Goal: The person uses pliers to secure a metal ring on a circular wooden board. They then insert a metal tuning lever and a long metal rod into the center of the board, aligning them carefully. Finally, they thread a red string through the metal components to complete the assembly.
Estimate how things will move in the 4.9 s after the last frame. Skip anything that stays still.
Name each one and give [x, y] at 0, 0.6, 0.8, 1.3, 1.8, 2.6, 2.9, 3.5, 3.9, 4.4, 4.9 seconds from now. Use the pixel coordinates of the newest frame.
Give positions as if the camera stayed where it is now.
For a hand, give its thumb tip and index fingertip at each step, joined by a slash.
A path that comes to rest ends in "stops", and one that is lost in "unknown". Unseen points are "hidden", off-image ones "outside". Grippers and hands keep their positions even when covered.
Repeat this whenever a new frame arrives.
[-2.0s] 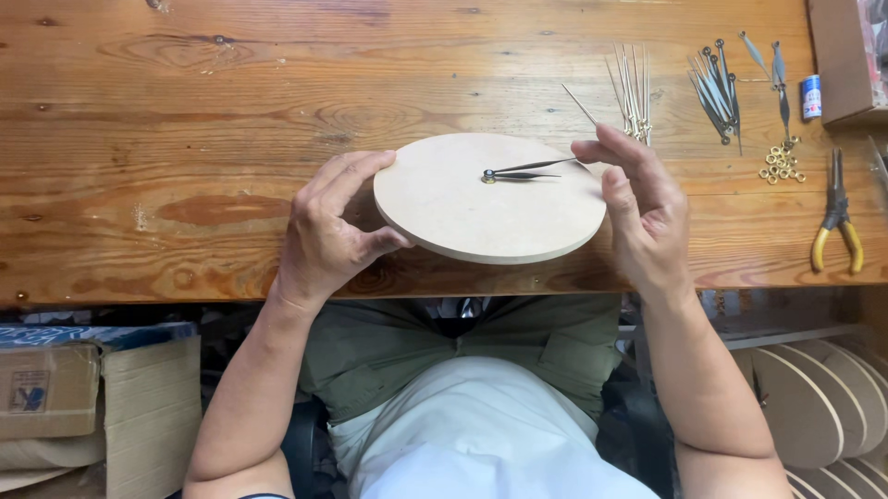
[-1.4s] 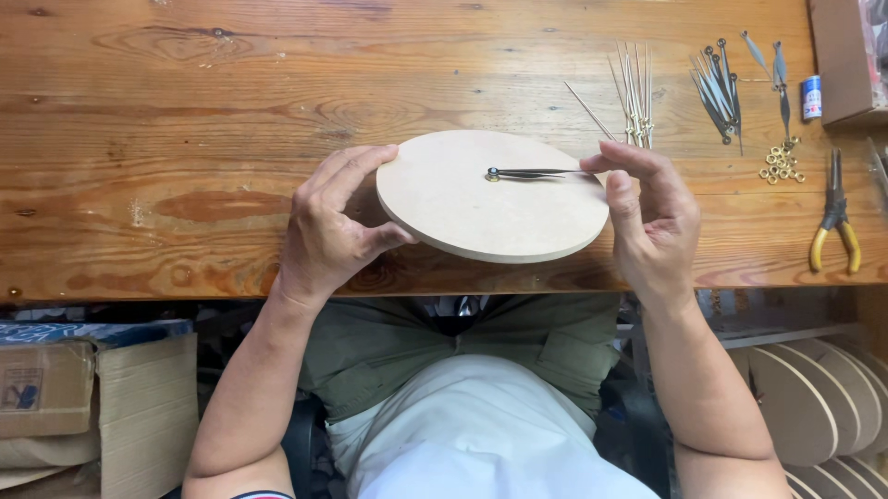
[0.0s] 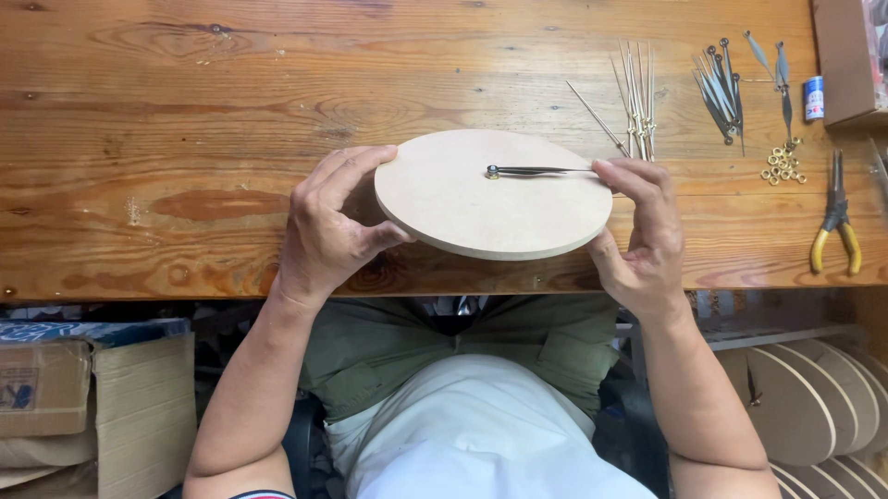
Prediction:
left hand: [418, 245]/[394, 154] [416, 244]/[395, 153] [416, 245]/[395, 154] [415, 245]/[393, 152] [419, 246]/[397, 155] [443, 285]/[411, 173] [504, 214]/[491, 171] [507, 194]/[497, 193] [505, 194]/[496, 195] [534, 198]/[526, 186] [535, 191]/[527, 186]
right hand: [588, 220]/[604, 162] [590, 208]/[596, 169] [591, 208]/[598, 167] [589, 208]/[608, 156] [590, 205]/[625, 150] [597, 214]/[597, 156] [596, 212]/[578, 167] [591, 213]/[568, 178] stops

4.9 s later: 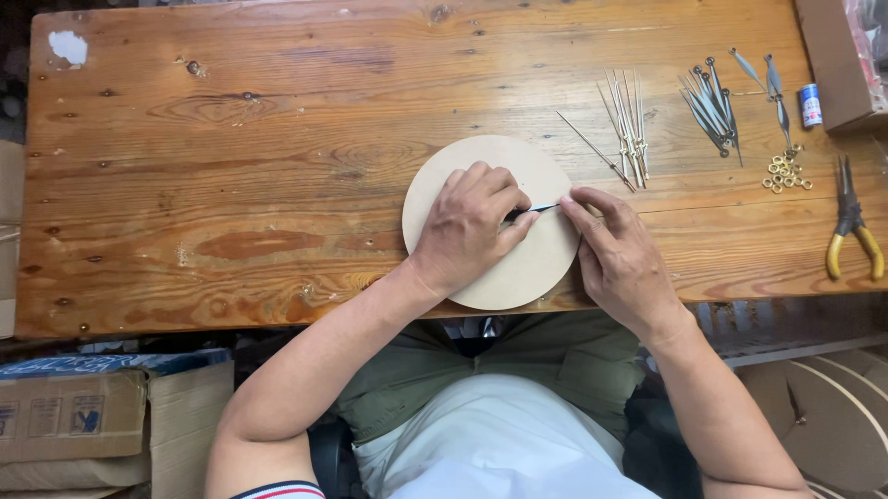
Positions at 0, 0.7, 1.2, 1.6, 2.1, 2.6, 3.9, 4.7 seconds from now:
thin red second hand: [595, 151] [595, 151] [592, 150] [596, 145] [526, 190] [507, 187] [520, 215] [521, 217]
left hand: [532, 214]/[524, 210] [489, 233]/[480, 205] [437, 232]/[425, 216] [477, 228]/[475, 218] [535, 219]/[534, 213] [512, 222]/[519, 230] [493, 213]/[481, 221] [495, 215]/[482, 218]
right hand: [587, 232]/[561, 201] [647, 176]/[657, 170] [622, 171]/[636, 169] [601, 193]/[596, 196] [542, 225]/[543, 222] [553, 207]/[553, 174] [515, 201]/[522, 209] [525, 204]/[532, 214]

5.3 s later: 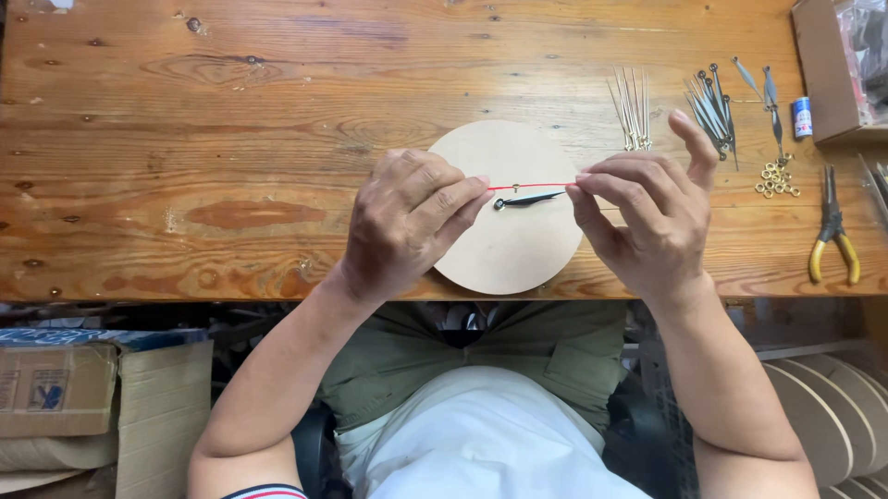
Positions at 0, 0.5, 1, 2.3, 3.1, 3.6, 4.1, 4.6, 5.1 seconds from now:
thin red second hand: [547, 184] [540, 183] [539, 195] [517, 196] [518, 197] [518, 197] [507, 199] [499, 201] [498, 201]
left hand: [489, 189]/[482, 187] [474, 192]/[473, 191] [497, 193]/[498, 195] [481, 202]/[477, 200] stops
right hand: [573, 178]/[582, 184] [637, 176]/[647, 182] [548, 194]/[540, 191] [505, 204]/[502, 196] [502, 203]/[503, 197] [506, 205]/[506, 193] [504, 197]/[515, 193] stops

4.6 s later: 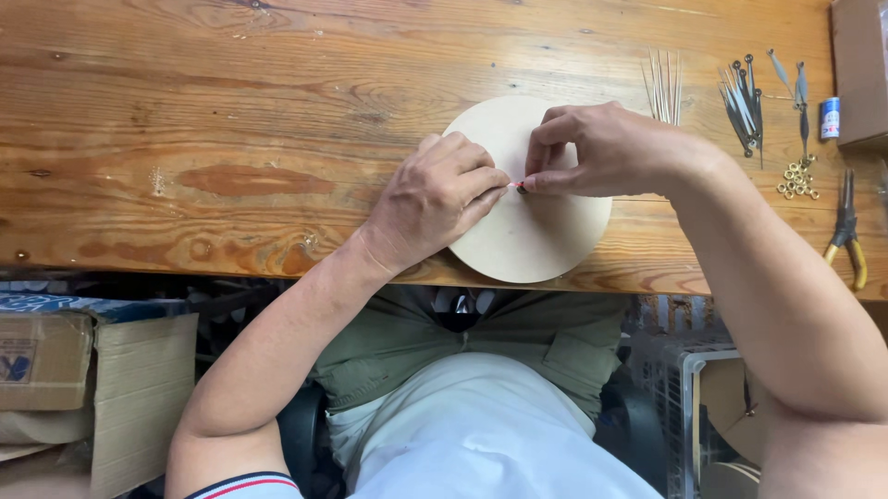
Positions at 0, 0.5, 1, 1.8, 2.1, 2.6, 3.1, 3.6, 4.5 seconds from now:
left hand: [502, 185]/[501, 185] [502, 186]/[500, 185] [513, 186]/[509, 184] [521, 186]/[521, 188] [521, 186]/[518, 191] [521, 187]/[515, 195] [522, 188]/[516, 194] [519, 189]/[516, 194] [518, 194]/[521, 185]
right hand: [531, 187]/[540, 183] [531, 184]/[542, 179] [532, 185]/[539, 175] [540, 183]/[531, 177] [542, 181]/[528, 177] [536, 177]/[523, 169] [535, 183]/[524, 172] [537, 181]/[523, 174] [532, 182]/[531, 182]

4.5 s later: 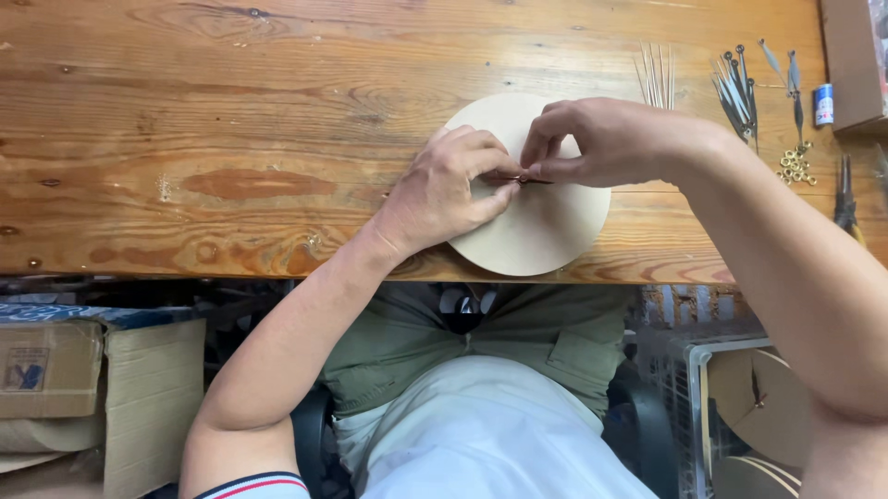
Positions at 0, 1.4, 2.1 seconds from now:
thin red second hand: [534, 179] [554, 179] [552, 181]
left hand: [516, 188]/[519, 179] [523, 183]/[525, 181] [512, 256]/[505, 141]
right hand: [530, 175]/[529, 176] [593, 187]/[597, 166] [604, 200]/[614, 161]

